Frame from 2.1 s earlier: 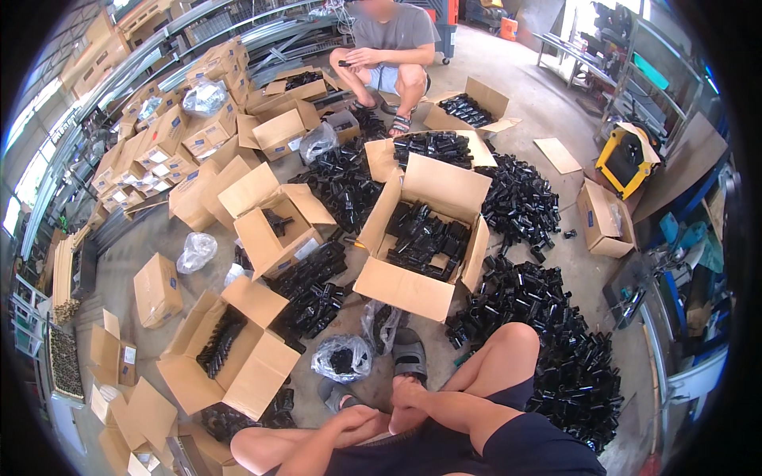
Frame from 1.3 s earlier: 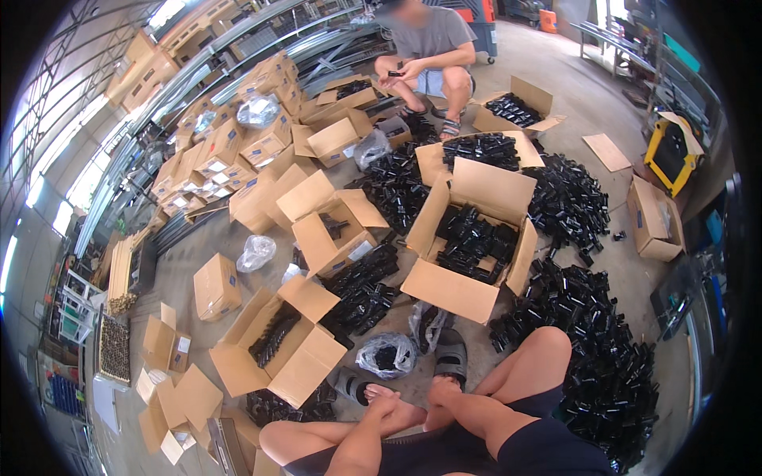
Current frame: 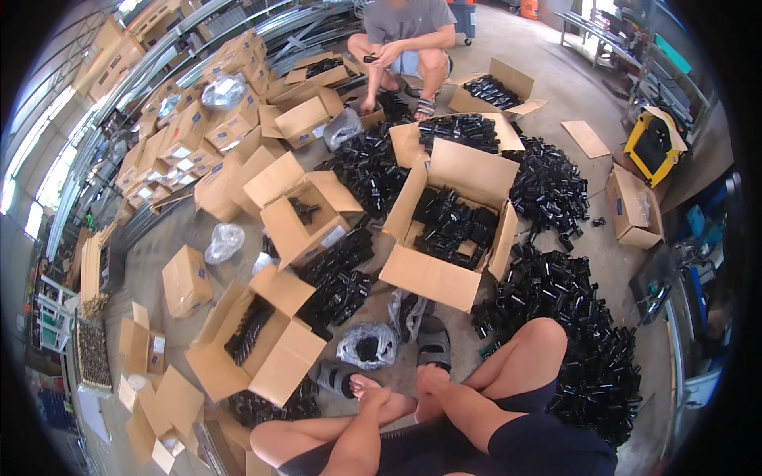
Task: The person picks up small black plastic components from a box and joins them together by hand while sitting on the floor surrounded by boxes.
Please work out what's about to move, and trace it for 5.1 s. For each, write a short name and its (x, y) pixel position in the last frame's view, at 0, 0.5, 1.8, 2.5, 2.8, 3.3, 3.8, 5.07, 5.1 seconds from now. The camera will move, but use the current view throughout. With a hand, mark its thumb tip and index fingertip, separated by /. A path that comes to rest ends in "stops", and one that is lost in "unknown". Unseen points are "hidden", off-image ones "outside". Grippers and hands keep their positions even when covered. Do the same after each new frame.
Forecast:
left hand: (392, 388)/(366, 386) (397, 390)/(371, 388) (397, 389)/(379, 393) (397, 393)/(387, 397) (393, 393)/(382, 396) (401, 399)/(385, 393) (390, 412)/(375, 397) (395, 386)/(381, 390) (392, 389)/(378, 393)

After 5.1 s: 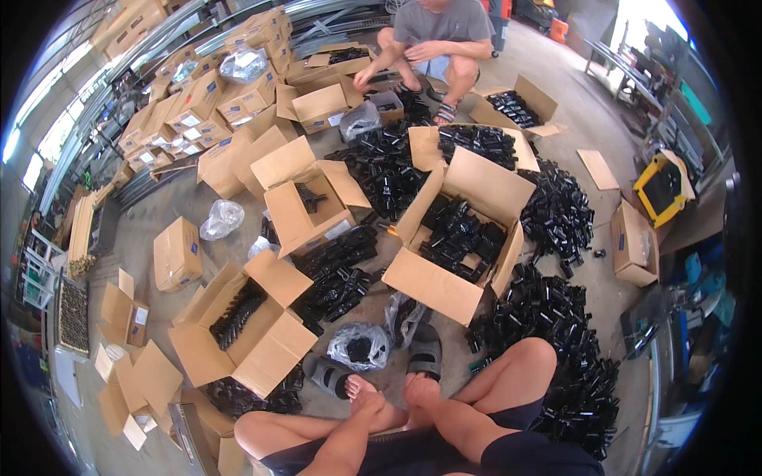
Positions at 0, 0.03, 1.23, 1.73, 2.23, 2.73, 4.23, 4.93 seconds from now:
left hand: (382, 391)/(366, 394) (378, 394)/(363, 396) (376, 392)/(341, 378) (384, 401)/(359, 396) (383, 397)/(345, 380) (379, 395)/(347, 382) (377, 393)/(347, 383) (338, 381)/(334, 391)

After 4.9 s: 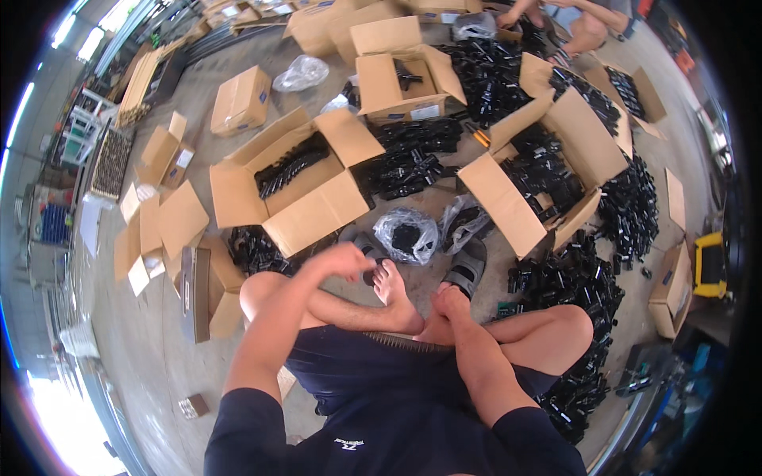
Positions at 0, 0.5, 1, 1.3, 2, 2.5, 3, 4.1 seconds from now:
black T-shaped pipe joint half: hidden hidden hidden (302, 162) (381, 237) (376, 235) (380, 261) (413, 172)
left hand: (372, 263)/(363, 272) (308, 174)/(301, 169) (326, 169)/(321, 167) (307, 165)/(306, 168) (394, 241)/(386, 234) (388, 240)/(378, 234) (387, 267)/(381, 256) (398, 167)/(410, 169)
right hand: (435, 294)/(448, 292) (433, 298)/(457, 297) (435, 303)/(451, 301) (433, 300)/(443, 295) (429, 293)/(440, 294) (427, 288)/(438, 287) (428, 289)/(440, 288) (452, 223)/(455, 225)

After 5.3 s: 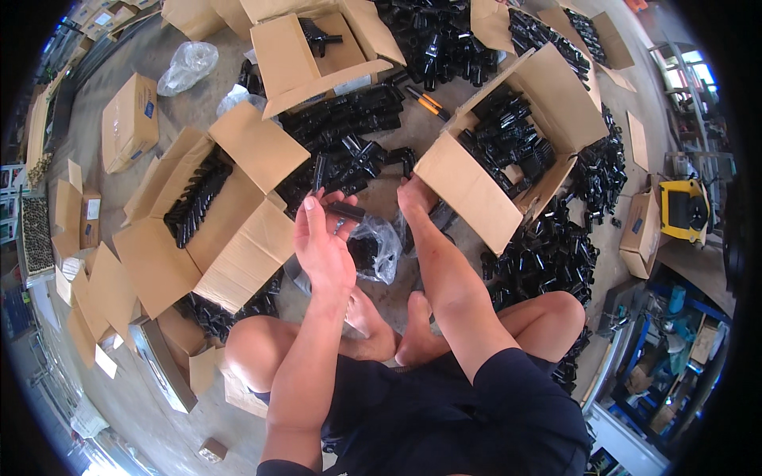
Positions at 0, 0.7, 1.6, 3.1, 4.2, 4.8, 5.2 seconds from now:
black T-shaped pipe joint half: (330, 200) (380, 203) (459, 240) (456, 238) (338, 157) (305, 153) (310, 160)
black pipe clamp half: hidden (442, 184) (464, 211) (453, 218) (340, 142) (304, 140) (316, 147)
left hand: (305, 201)/(323, 191) (356, 200)/(375, 189) (449, 232)/(456, 210) (448, 243)/(448, 220) (352, 175)/(330, 153) (312, 162)/(292, 148) (325, 164)/(304, 148)
right hand: (403, 178)/(413, 176) (452, 203)/(458, 194) (484, 217)/(482, 182) (469, 229)/(463, 199) (429, 230)/(427, 226) (411, 211)/(415, 210) (369, 247)/(374, 241)

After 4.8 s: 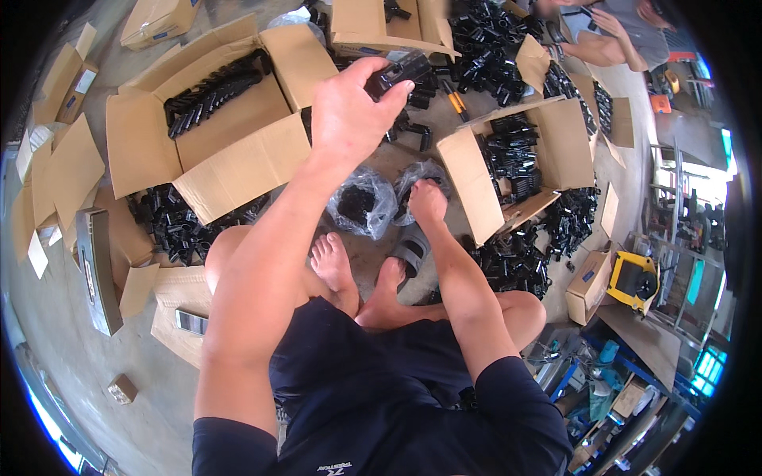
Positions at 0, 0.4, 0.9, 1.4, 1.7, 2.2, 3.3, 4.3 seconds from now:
black T-shaped pipe joint half: (399, 79) (397, 87) (407, 94) (424, 97) (448, 117) (463, 139) (484, 168) (484, 164)
black pipe clamp half: (405, 68) (408, 79) (418, 88) (435, 91) (459, 112) (473, 134) (492, 162) (491, 159)
small black bolt: hidden hidden hidden hidden (498, 159) (522, 163) hidden hidden
left hand: (405, 87)/(386, 70) (410, 96)/(395, 76) (418, 106)/(405, 85) (430, 110)/(416, 88) (452, 131)/(444, 104) (461, 149)/(460, 122) (474, 178)/(484, 155) (474, 178)/(481, 154)
right hand: (411, 186)/(414, 186) (361, 205)/(366, 201) (359, 197)/(361, 194) (404, 187)/(406, 180) (497, 168)/(496, 157) (534, 171)/(532, 161) (497, 179)/(502, 171) (493, 178)/(499, 171)

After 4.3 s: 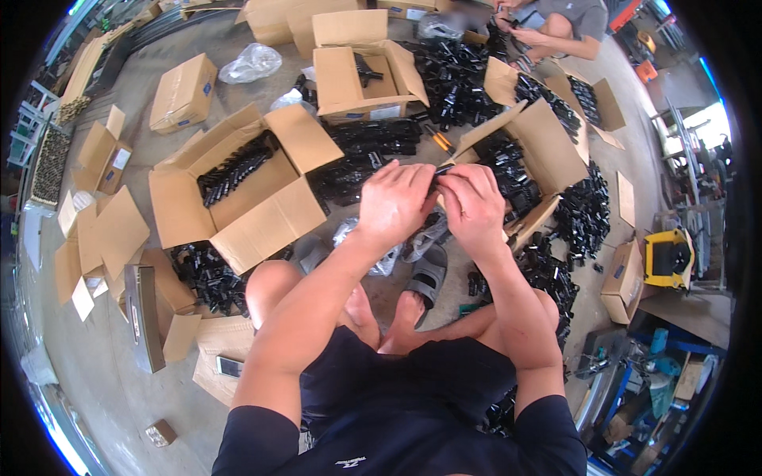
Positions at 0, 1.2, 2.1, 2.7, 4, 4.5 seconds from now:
black T-shaped pipe joint half: (437, 178) (438, 175) (433, 178) (395, 142) (400, 147) (375, 163)
black pipe clamp half: (442, 173) (445, 171) (438, 171) (393, 127) (394, 129) (373, 144)
left hand: (436, 194)/(432, 171) (436, 187)/(434, 169) (422, 182)/(422, 175) (384, 134)/(381, 132) (383, 137)/(382, 137) (365, 154)/(362, 158)
right hand: (448, 188)/(448, 180) (452, 184)/(448, 167) (439, 180)/(437, 167) (446, 197)/(446, 192) (424, 226)/(424, 228) (416, 229)/(416, 231)

